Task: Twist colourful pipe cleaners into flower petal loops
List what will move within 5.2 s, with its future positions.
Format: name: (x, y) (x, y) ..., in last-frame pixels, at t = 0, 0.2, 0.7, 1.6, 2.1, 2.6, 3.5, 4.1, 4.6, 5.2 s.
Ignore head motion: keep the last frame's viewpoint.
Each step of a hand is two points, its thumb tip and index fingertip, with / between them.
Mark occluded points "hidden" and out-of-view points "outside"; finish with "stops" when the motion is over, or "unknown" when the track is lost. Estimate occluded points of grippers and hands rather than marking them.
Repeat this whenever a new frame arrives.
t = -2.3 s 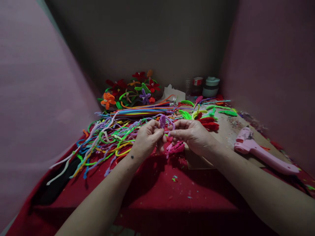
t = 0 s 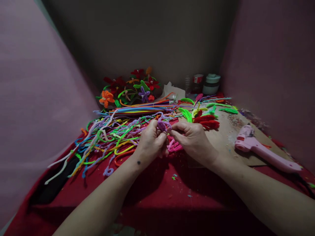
purple pipe cleaner petal: (163, 127) (163, 128) (166, 127) (170, 131) (170, 136) (173, 135) (169, 132) (169, 139) stops
left hand: (169, 134)/(165, 131) (169, 133)/(164, 131) (169, 135)/(170, 131) (175, 135)/(171, 140) (169, 134)/(167, 140) (169, 137)/(168, 141) (172, 137)/(168, 142) (169, 135)/(170, 134) (169, 132)/(169, 132) (171, 130)/(169, 134)
right hand: (172, 131)/(168, 135) (171, 133)/(169, 138) (172, 129)/(168, 134) (171, 127)/(171, 130) (169, 128)/(173, 131) (172, 126)/(175, 129) (167, 133)/(172, 135) (167, 139)/(170, 143) (168, 140)/(171, 145) (171, 135)/(173, 139)

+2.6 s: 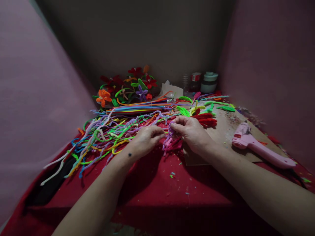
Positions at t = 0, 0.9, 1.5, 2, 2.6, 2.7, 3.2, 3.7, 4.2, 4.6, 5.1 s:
purple pipe cleaner petal: (170, 133) (166, 130) (166, 138) (166, 137) (167, 137) (168, 135) (165, 134) (166, 130) (164, 133) (163, 131) (165, 134)
left hand: (166, 135)/(166, 140) (169, 136)/(166, 141) (166, 133)/(167, 132) (166, 130)/(167, 130) (168, 129)/(166, 133) (169, 129)/(166, 133) (167, 128)/(162, 134) (168, 131)/(166, 128) (165, 137)/(166, 133) (164, 135)/(164, 131) (163, 130)/(164, 134)
right hand: (169, 124)/(172, 128) (164, 131)/(169, 133) (164, 138)/(167, 142) (165, 138)/(168, 143) (169, 134)/(170, 137) (169, 134)/(170, 137) (162, 135)/(168, 137) (165, 134)/(170, 136) (164, 140)/(169, 137) (161, 136)/(167, 141) (164, 139)/(168, 144)

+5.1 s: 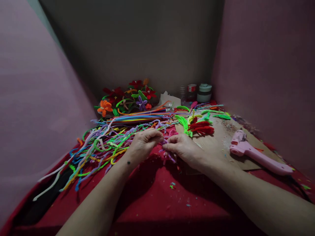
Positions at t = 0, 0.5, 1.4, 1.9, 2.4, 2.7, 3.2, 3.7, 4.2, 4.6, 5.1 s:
purple pipe cleaner petal: (165, 142) (166, 145) (168, 136) (166, 142) (167, 138) (168, 136) (171, 131) (170, 137) (168, 133) stops
left hand: (163, 139)/(164, 142) (164, 141)/(166, 145) (167, 140)/(168, 145) (168, 138)/(165, 142) (167, 140)/(165, 145) (166, 141)/(165, 146) (174, 142)/(170, 143) (172, 142)/(170, 146) (168, 139)/(165, 145) (166, 139)/(161, 144) (165, 140)/(160, 145)
right hand: (164, 147)/(169, 152) (165, 150)/(170, 156) (164, 137)/(169, 143) (163, 145)/(169, 152) (163, 139)/(171, 146) (165, 137)/(174, 145) (169, 133)/(169, 137) (167, 135)/(169, 137) (171, 140)/(170, 134) (167, 136)/(168, 135) (166, 136)/(167, 135)

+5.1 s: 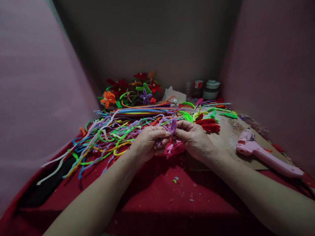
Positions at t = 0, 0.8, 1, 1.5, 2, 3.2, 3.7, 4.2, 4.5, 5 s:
purple pipe cleaner petal: (173, 127) (172, 126) (173, 126) (173, 127) (175, 131) (179, 131) (178, 130) (178, 128) (177, 127) (180, 128)
left hand: (170, 134)/(166, 138) (171, 134)/(166, 138) (171, 133)/(167, 138) (172, 131)/(168, 139) (176, 134)/(171, 142) (175, 136)/(175, 135) (173, 136)/(169, 142) (169, 132)/(171, 132) (170, 128)/(174, 140) (171, 137)/(168, 145)
right hand: (172, 130)/(173, 129) (173, 130)/(174, 130) (173, 129)/(173, 130) (174, 129)/(174, 131) (175, 125)/(178, 133) (173, 131)/(175, 132) (172, 131)/(174, 137) (174, 129)/(177, 132) (173, 128)/(175, 134) (173, 130)/(179, 135)

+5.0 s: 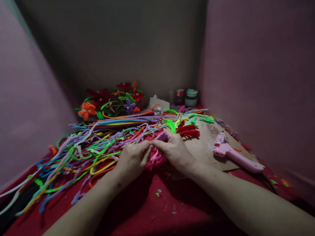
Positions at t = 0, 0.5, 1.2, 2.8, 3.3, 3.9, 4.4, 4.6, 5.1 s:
purple pipe cleaner petal: (160, 138) (161, 135) hidden (167, 142) stops
purple pipe cleaner: hidden hidden hidden hidden hidden hidden (124, 143) (121, 148) (127, 169)
left hand: (152, 148)/(150, 156) (155, 143)/(151, 154) (164, 130)/(162, 138) (116, 137)/(117, 134) (98, 125)/(99, 126) (114, 139)/(117, 141) (104, 140)/(114, 137) (111, 161)/(116, 161) (119, 169)/(124, 172)
right hand: (152, 141)/(159, 146) (156, 131)/(159, 143) (134, 177)/(144, 182) unknown

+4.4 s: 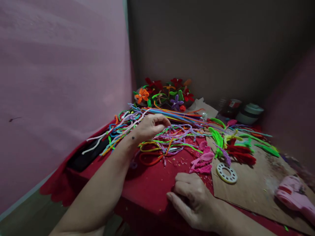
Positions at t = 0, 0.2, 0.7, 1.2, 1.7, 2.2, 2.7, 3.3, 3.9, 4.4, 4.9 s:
purple pipe cleaner: (176, 137) (170, 139) (176, 161) (248, 124) (196, 144) (205, 142) (205, 143) (210, 149) (208, 137) (204, 137) (201, 141)
left hand: (162, 127)/(170, 128) (160, 147)/(163, 148) (172, 158)/(175, 162) (176, 162)/(181, 157) (188, 125)/(194, 127) (188, 130)/(206, 133) (186, 126)/(196, 129) (204, 138)/(206, 143) (201, 136)/(203, 134) (209, 128)/(207, 124) (206, 129)/(205, 133)
right hand: (172, 194)/(182, 207) (173, 188)/(186, 203) (177, 162)/(173, 160) (240, 133)/(231, 134) (216, 137)/(211, 138) (221, 133)/(224, 133) (226, 131)/(232, 137) (229, 130)/(228, 129) (216, 136)/(216, 133) (212, 140)/(208, 138) (207, 140)/(201, 141)

